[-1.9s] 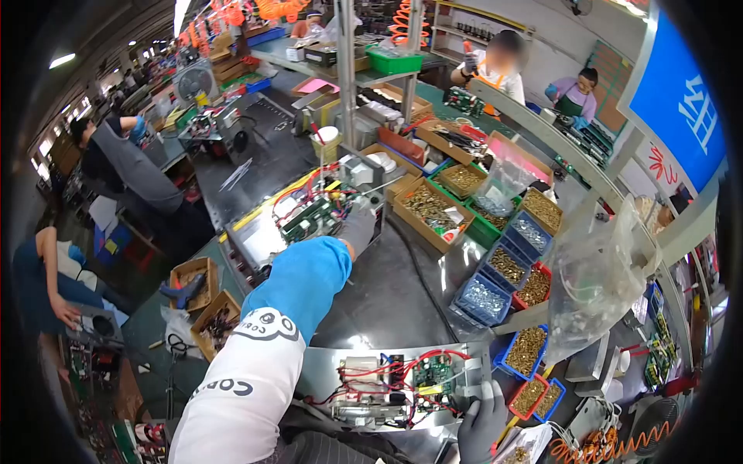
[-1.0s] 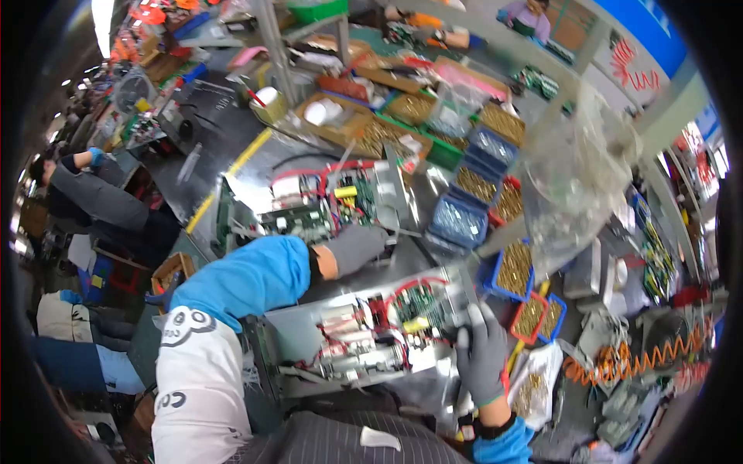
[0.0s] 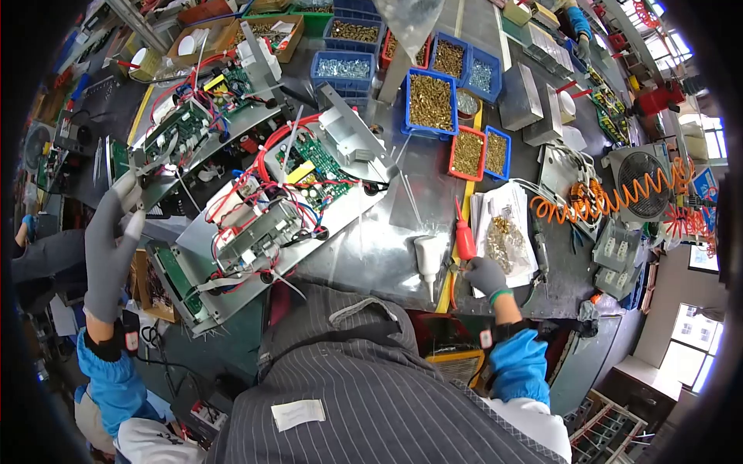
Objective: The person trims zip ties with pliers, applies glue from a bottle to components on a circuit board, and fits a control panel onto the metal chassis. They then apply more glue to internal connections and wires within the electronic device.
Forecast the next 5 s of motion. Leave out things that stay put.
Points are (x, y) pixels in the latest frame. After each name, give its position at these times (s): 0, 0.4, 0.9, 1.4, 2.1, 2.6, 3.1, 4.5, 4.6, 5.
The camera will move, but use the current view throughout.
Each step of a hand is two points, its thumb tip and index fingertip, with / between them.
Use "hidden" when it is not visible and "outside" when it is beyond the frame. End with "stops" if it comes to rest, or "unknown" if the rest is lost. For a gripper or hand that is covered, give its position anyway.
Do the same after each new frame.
orange-handled cutting pliers: (462, 268) (462, 273) (293, 319) (343, 297) (391, 207) (388, 208) (360, 241) (325, 205) (317, 203) (304, 197)
white zip tie tails: hidden hidden hidden hidden (352, 220) (359, 221) (219, 206) (261, 142) (275, 147) (274, 158)
left hand: (135, 217)/(130, 180) (166, 242)/(162, 210) (270, 313)/(273, 283) (276, 304)/(286, 266) (354, 231)/(353, 207) (354, 224)/(355, 210) (253, 203)/(251, 190) (261, 154)/(269, 133) (276, 160)/(288, 137) (276, 167)/(276, 151)
right hand: (465, 271)/(473, 269) (452, 289)/(461, 283) (297, 340)/(290, 314) (333, 341)/(320, 277) (405, 229)/(410, 188) (402, 219)/(401, 189) (380, 263)/(372, 227) (340, 230)/(339, 188) (333, 227)/(334, 188) (326, 222)/(321, 186)

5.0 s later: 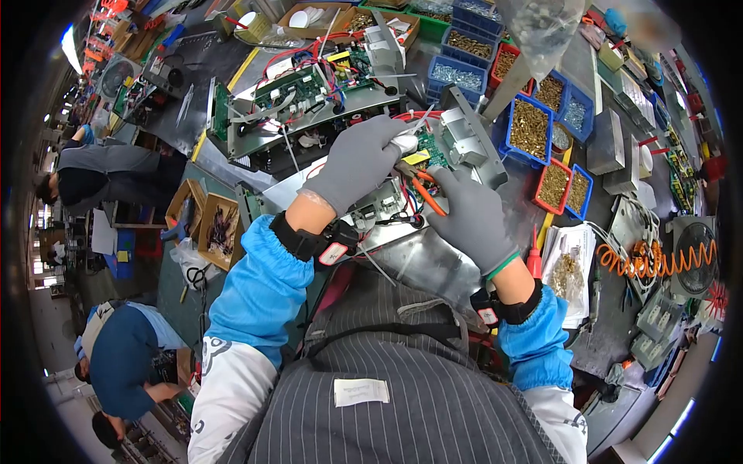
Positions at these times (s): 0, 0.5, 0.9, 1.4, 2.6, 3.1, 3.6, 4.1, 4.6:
orange-handled cutting pliers: (418, 181) (424, 245) (399, 251) (382, 253) (294, 217) (292, 213) (290, 213) (291, 219) (288, 186)
white zip tie tails: (401, 137) (357, 269) (364, 289) (350, 289) (272, 255) hidden hidden hidden hidden
left hand: (402, 145)/(402, 131) (377, 253)/(377, 245) (370, 272)/(379, 261) (365, 275)/(364, 258) (260, 256)/(262, 242) (264, 263)/(266, 251) (262, 249)/(260, 242) (261, 252)/(262, 247) (219, 239)/(215, 237)
right hand: (432, 208)/(436, 175) (440, 259)/(429, 224) (420, 261)/(403, 237) (408, 257)/(385, 239) (317, 204)/(287, 203) (312, 200)/(287, 203) (309, 199)/(282, 204) (303, 203)/(285, 212) (313, 178)/(284, 174)

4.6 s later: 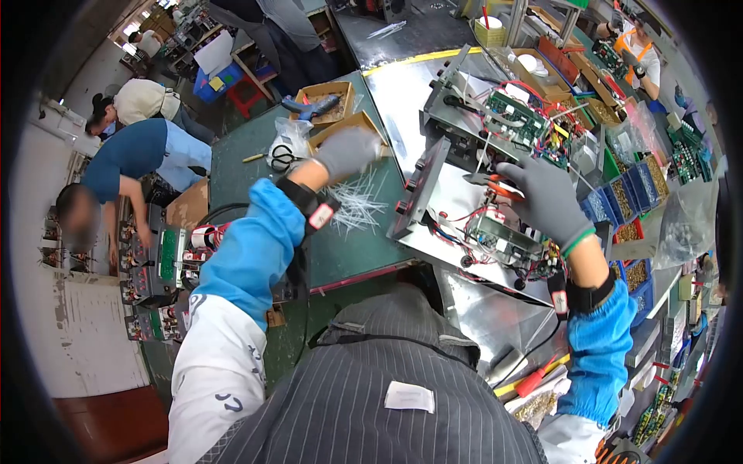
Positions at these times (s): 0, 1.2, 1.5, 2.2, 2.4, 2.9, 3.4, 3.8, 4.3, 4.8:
orange-handled cutting pliers: (497, 186) (515, 131) (512, 131) (508, 134) (505, 127) (498, 94) (484, 96) (478, 93) (480, 96) (490, 95)
white zip tie tails: hidden hidden (481, 125) (480, 109) (467, 95) (482, 71) (475, 53) (476, 55) (478, 60) (480, 65)
left hand: (378, 157)/(371, 151) (470, 149)/(484, 151) (481, 125)/(487, 122) (479, 116)/(481, 116) (471, 101)/(474, 102) (479, 80)/(478, 87) (487, 67)/(491, 76) (465, 60)/(464, 62) (464, 81)/(464, 81) (464, 70)/(461, 69)
right hand: (517, 199)/(504, 177) (529, 143)/(516, 116) (526, 138)/(516, 115) (522, 142)/(516, 123) (521, 141)/(513, 115) (508, 111)/(508, 84) (490, 107)/(495, 87) (488, 104)/(489, 89) (487, 105)/(488, 92) (500, 108)/(500, 91)

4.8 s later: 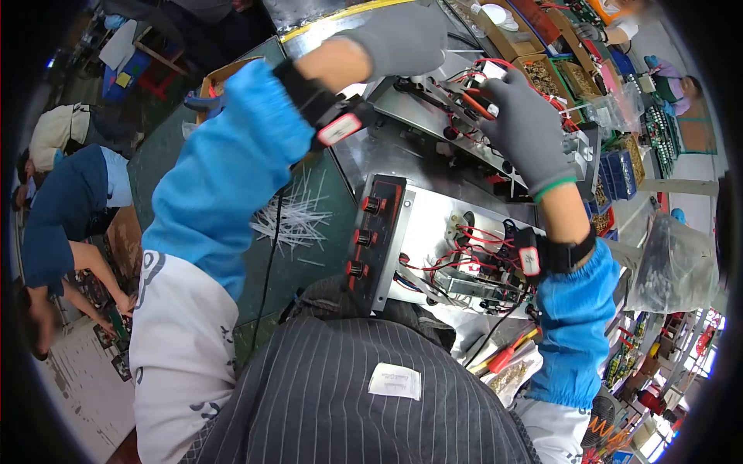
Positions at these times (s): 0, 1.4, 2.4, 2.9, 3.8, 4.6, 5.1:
orange-handled cutting pliers: (472, 99) (546, 192) (572, 152) stops
white zip tie tails: (462, 51) (514, 183) (573, 105) (571, 97) (574, 100) (567, 94) (567, 94)
left hand: (436, 58)/(428, 53) (499, 177)/(526, 178) (571, 120)/(559, 112) (568, 105)/(561, 101) (574, 107)/(562, 110) (567, 101)/(557, 102) (569, 100)/(558, 103)
right hand: (486, 120)/(488, 94) (557, 204)/(558, 177) (574, 171)/(584, 153) stops

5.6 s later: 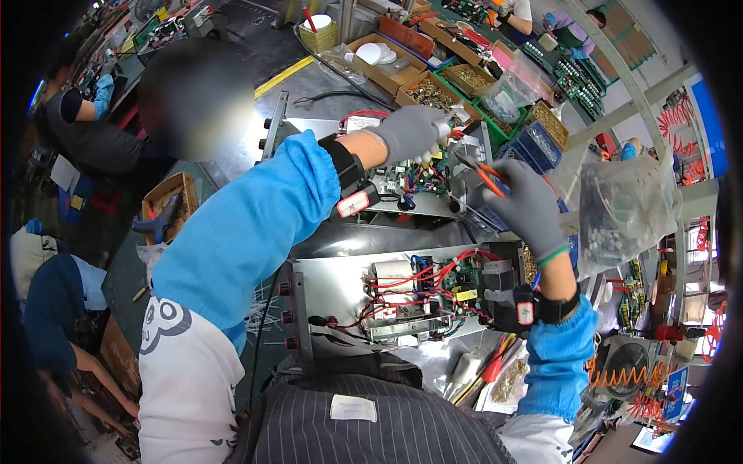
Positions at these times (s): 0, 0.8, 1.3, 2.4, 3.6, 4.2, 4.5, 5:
orange-handled cutting pliers: (488, 176) (501, 230) (473, 214) (513, 228) (534, 299) (464, 367) (439, 336) (425, 343)
white zip tie tails: (447, 129) (468, 175) (463, 174) hidden hidden hidden hidden hidden
left hand: (443, 131)/(443, 139) (468, 183)/(458, 172) (459, 182)/(453, 174) (362, 156)/(357, 145) (230, 302)/(241, 284) (392, 345)/(406, 316) (413, 349)/(433, 307) (418, 347)/(434, 309)
right hand: (491, 190)/(498, 169) (513, 252)/(523, 229) (481, 233)/(491, 211) (507, 245)/(516, 218) (525, 316)/(541, 294) (463, 389)/(472, 372) (428, 354)/(449, 343) (460, 366)/(484, 357)

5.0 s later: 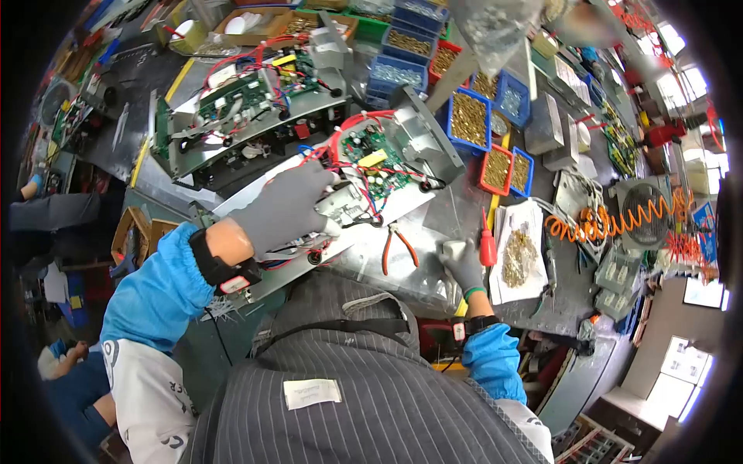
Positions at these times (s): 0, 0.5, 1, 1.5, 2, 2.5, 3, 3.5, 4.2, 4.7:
white glue bottle: (454, 253) (494, 217) (322, 208) (312, 211) (307, 212) (302, 214) (308, 211) (333, 156) (180, 61) (184, 61)
left hand: (333, 232)/(333, 185) (249, 225)/(242, 182) (244, 224)/(240, 196) (219, 222)/(228, 203) (223, 221)/(227, 203) (225, 220)/(228, 202) (223, 219)/(227, 202) (214, 220)/(222, 202) stops
right hand: (444, 258)/(469, 239) (515, 220)/(511, 173) (350, 205)/(389, 119) (328, 213)/(377, 136) (321, 215)/(369, 138) (316, 217)/(362, 143) (320, 212)/(368, 142) (378, 127)/(385, 87) (191, 51)/(208, 20) (193, 51)/(208, 23)

